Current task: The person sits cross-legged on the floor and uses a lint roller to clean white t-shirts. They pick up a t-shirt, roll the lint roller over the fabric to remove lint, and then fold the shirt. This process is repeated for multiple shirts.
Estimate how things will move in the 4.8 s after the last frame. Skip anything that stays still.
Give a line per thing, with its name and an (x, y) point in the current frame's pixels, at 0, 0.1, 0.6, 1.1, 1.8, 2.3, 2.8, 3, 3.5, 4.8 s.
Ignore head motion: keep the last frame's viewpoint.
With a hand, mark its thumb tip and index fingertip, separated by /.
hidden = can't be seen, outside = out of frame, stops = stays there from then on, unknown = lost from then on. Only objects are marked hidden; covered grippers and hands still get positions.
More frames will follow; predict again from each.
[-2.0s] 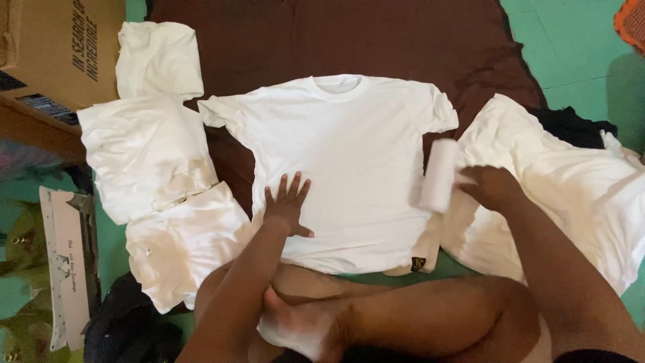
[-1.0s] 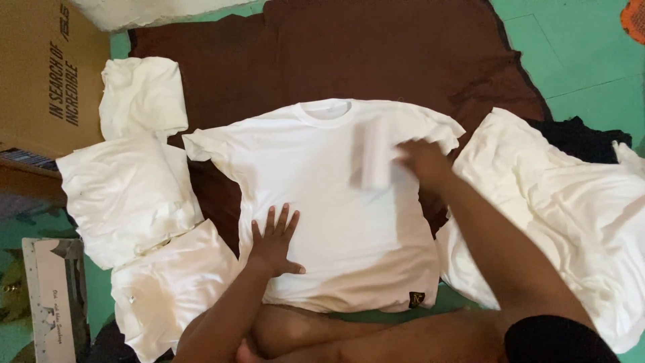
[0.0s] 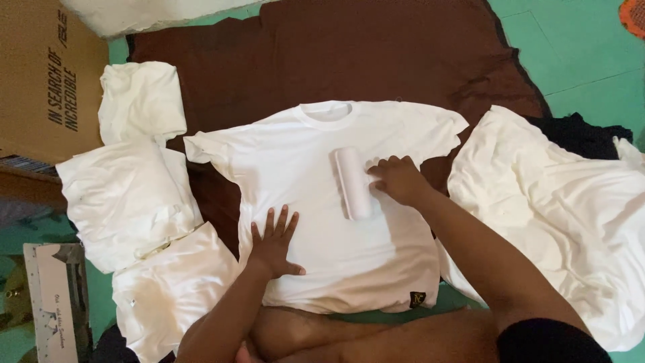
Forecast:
white lint roller: (353, 183) (364, 172) (419, 111) (367, 211) (361, 246) (418, 204) (378, 258) (431, 242) (345, 234) (363, 223)
left hand: (306, 272)/(297, 215) (305, 272)/(297, 215) (306, 272)/(297, 214) (307, 271)/(298, 215) (307, 273)/(298, 216) (309, 275)/(300, 217) (309, 273)/(301, 216) (307, 273)/(299, 216) (307, 271)/(299, 215) (273, 269)/(262, 266)
right hand: (377, 182)/(372, 171) (383, 172)/(380, 161) (429, 126)/(438, 119) (387, 212)/(386, 200) (381, 246)/(377, 232) (439, 210)/(437, 196) (396, 260)/(390, 244) (453, 247)/(448, 231) (371, 238)/(368, 225) (381, 229)/(381, 217)

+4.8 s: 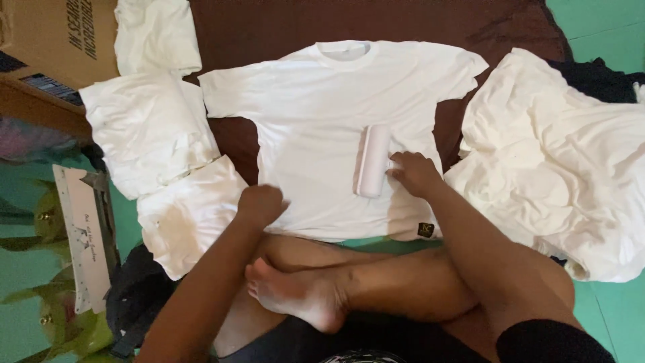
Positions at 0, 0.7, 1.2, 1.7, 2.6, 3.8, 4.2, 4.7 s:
white lint roller: (374, 161) (311, 145) (423, 120) (407, 179) (529, 169) stops
white t-shirt with black hem tag: (345, 139) (344, 141) (344, 141) (344, 141) (344, 141) (363, 142) (388, 144) (383, 151)
left hand: (285, 205)/(274, 203) (274, 226)/(288, 168) (272, 227)/(288, 168) (271, 226)/(289, 168) (277, 222)/(285, 176) (321, 182)/(325, 180) (367, 270)/(356, 251) (358, 278)/(354, 271)
right hand: (390, 170)/(391, 161) (332, 151)/(333, 138) (441, 129)/(444, 119) (427, 181)/(426, 166) (402, 228)/(404, 216) (387, 216)/(379, 183) (364, 251)/(347, 234) (362, 277)/(371, 270)

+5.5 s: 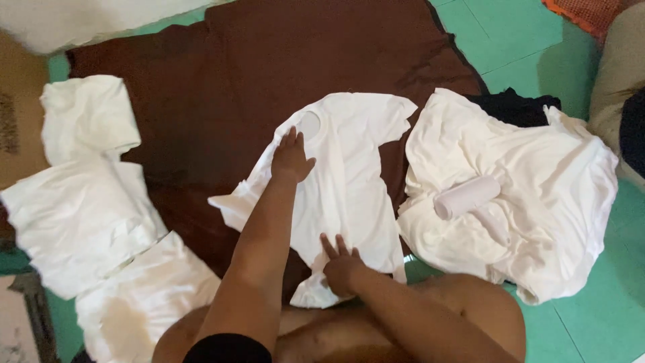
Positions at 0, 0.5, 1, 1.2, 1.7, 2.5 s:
white t-shirt with black hem tag: (333, 192) (333, 192) (329, 187) (328, 185) (321, 213) (333, 257)
left hand: (313, 160)/(299, 135) (316, 156)/(306, 133) (318, 204)/(310, 200) (312, 263)/(305, 239) (332, 329)/(319, 291) (295, 343)/(301, 350)
right hand: (327, 282)/(331, 274) (328, 278)/(335, 280) (325, 268)/(323, 253) (324, 240)/(328, 231) (335, 303)/(322, 314) (318, 327)/(309, 333)

